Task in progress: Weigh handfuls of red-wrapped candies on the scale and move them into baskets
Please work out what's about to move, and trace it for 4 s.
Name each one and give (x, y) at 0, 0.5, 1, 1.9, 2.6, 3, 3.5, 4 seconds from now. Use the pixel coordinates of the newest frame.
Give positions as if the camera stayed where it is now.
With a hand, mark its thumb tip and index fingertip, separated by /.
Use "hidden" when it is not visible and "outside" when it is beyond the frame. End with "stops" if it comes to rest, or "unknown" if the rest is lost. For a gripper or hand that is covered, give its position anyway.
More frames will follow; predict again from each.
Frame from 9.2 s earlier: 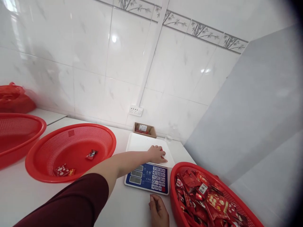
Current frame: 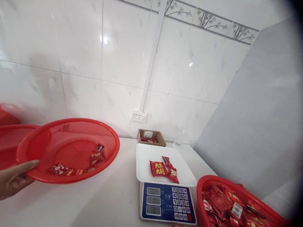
red plastic basket with white sticker: hidden (82, 148) (87, 148) (88, 159) stops

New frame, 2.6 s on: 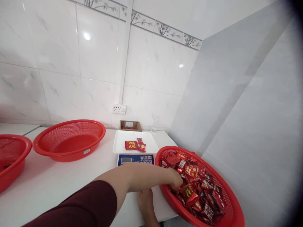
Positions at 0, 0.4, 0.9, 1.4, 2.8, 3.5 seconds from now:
left hand: (175, 195)/(173, 189) (178, 179)/(177, 171) (138, 141)/(136, 138) (147, 150)/(144, 142) (99, 127)/(95, 133) (150, 151)/(148, 145)

